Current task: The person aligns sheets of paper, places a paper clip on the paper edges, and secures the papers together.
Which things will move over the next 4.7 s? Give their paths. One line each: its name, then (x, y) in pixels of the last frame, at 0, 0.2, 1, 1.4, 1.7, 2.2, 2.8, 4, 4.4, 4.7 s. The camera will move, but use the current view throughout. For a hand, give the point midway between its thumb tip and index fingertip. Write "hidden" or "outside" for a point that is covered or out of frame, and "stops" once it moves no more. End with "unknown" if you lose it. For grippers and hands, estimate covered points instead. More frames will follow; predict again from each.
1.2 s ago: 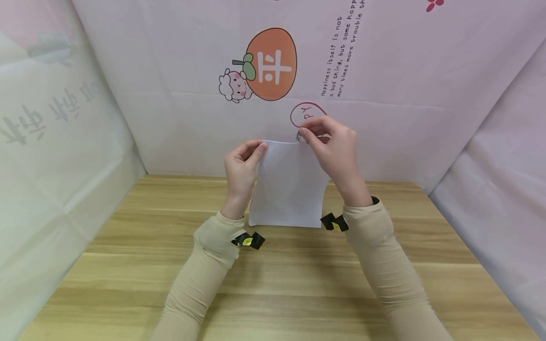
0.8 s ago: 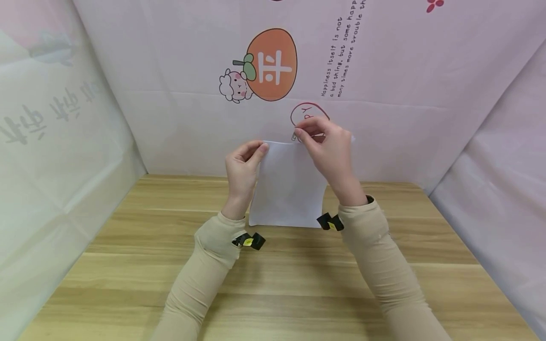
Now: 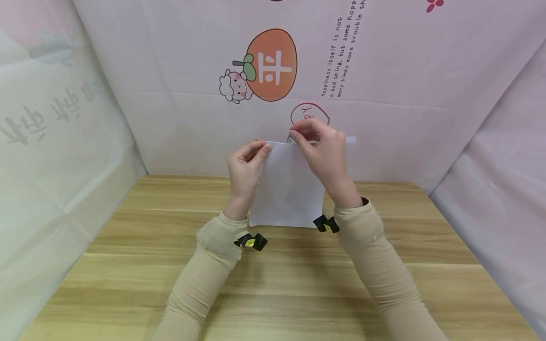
right hand: (297, 130) (297, 130) (292, 130) (291, 131) (291, 131) (290, 133) (290, 134) (289, 139) stops

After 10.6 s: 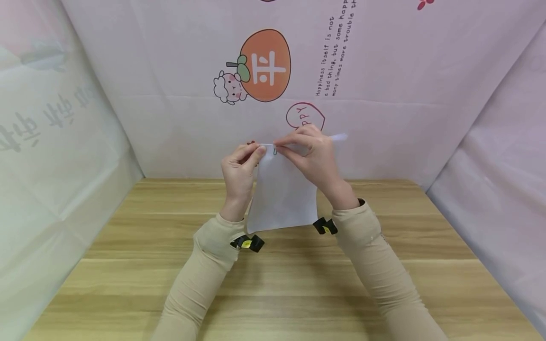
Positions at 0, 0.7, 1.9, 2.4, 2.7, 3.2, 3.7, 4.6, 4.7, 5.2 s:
paper clip: (275, 150) (269, 148) (261, 144) (258, 143) (256, 142) (254, 140) (254, 140) (253, 138) stops
left hand: (268, 146) (262, 145) (254, 142) (251, 141) (250, 140) (248, 139) (248, 139) (249, 143) stops
right hand: (282, 146) (293, 143) (325, 137) (338, 131) (333, 143) (323, 161) (321, 170) stops

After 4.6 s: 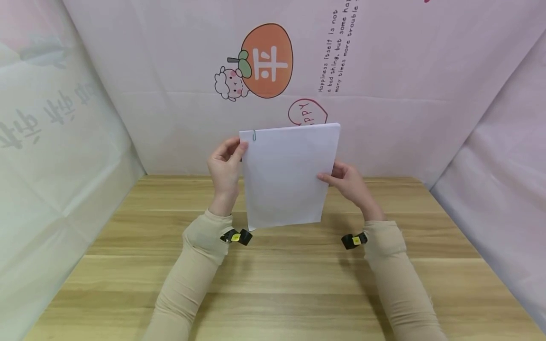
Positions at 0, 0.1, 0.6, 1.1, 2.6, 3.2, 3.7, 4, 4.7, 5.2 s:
stack of white paper: (287, 176) (287, 176) (288, 175) (290, 179) (292, 203) (292, 210) (291, 209) (290, 208) (289, 209) (290, 213)
paper clip: (254, 135) (254, 135) (256, 132) (258, 131) (263, 146) (264, 154) (265, 155) (265, 157) (262, 163) (265, 167)
left hand: (250, 141) (251, 141) (253, 139) (255, 138) (261, 151) (261, 159) (263, 159) (262, 161) (262, 171) (264, 179)
right hand: (323, 171) (323, 170) (324, 170) (325, 171) (326, 182) (325, 187) (326, 188) (325, 190) (323, 192) (322, 194)

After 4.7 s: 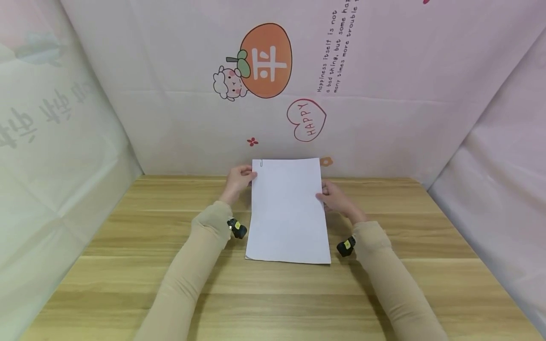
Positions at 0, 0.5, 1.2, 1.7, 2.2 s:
paper clip: (261, 163) (264, 167) (269, 173) stops
left hand: (261, 172) (263, 179) (265, 190) stops

